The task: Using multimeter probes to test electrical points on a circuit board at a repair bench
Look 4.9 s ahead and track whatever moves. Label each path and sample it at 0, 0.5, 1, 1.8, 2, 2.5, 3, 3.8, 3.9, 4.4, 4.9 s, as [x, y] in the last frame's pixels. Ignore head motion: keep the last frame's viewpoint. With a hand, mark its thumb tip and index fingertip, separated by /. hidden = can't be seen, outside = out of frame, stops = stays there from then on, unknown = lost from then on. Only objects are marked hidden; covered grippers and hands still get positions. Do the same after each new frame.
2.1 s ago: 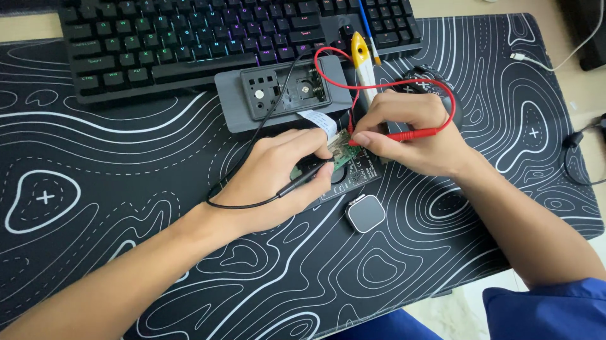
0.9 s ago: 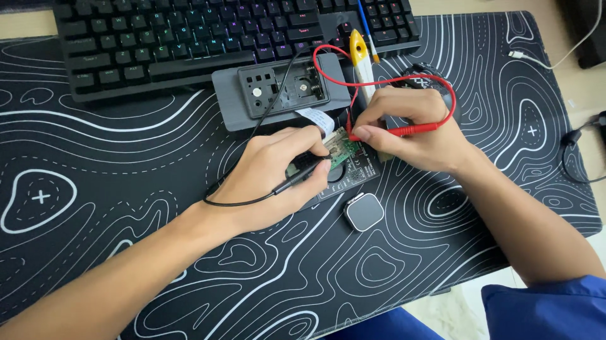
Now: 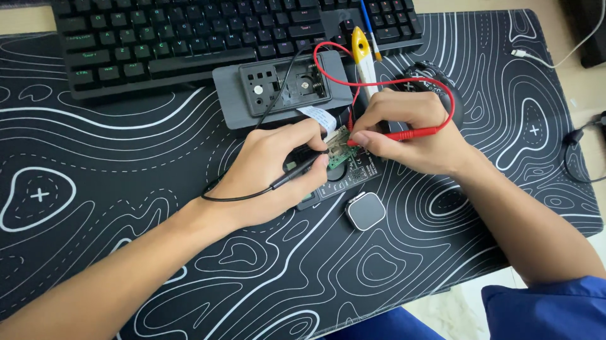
red multimeter probe: [394, 137] [393, 137] [393, 137] [393, 136] [396, 132] [394, 129] [384, 124] [381, 125] [382, 124] stops
right hand: [353, 138]/[357, 140] [353, 136]/[357, 140] [353, 136]/[357, 139] [354, 136]/[355, 139] [357, 131]/[360, 136] [357, 140]/[365, 130] [359, 135]/[355, 128] [356, 135]/[353, 130] [357, 133]/[355, 128] stops

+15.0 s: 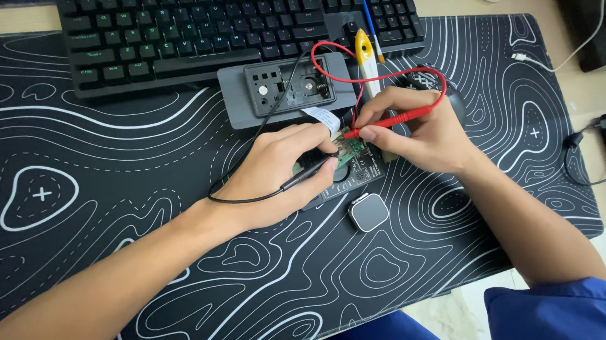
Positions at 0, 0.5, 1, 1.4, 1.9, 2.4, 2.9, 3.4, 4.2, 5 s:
left hand: [333, 163]/[328, 161] [332, 162]/[326, 163] [332, 163]/[326, 162] [333, 163]/[329, 161] [332, 163]/[327, 162] [329, 167]/[317, 165] [331, 164]/[319, 164] stops

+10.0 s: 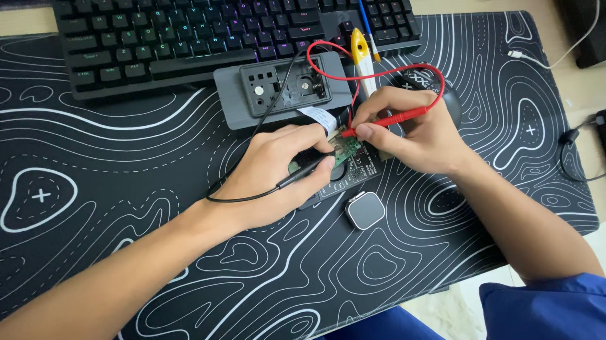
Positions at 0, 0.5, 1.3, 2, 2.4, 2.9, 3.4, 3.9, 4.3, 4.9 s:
red multimeter probe: [383, 122] [380, 126] [384, 118] [381, 126] [386, 117] [382, 125] [384, 116] [381, 134] [384, 125] [385, 126]
right hand: [359, 126]/[356, 126] [354, 131]/[352, 130] [358, 124]/[356, 122] [357, 131]/[353, 130] [362, 123]/[360, 124] [358, 131]/[354, 130] [360, 120]/[359, 124] [355, 139]/[355, 139] [360, 127]/[358, 129] [361, 129]/[358, 131]

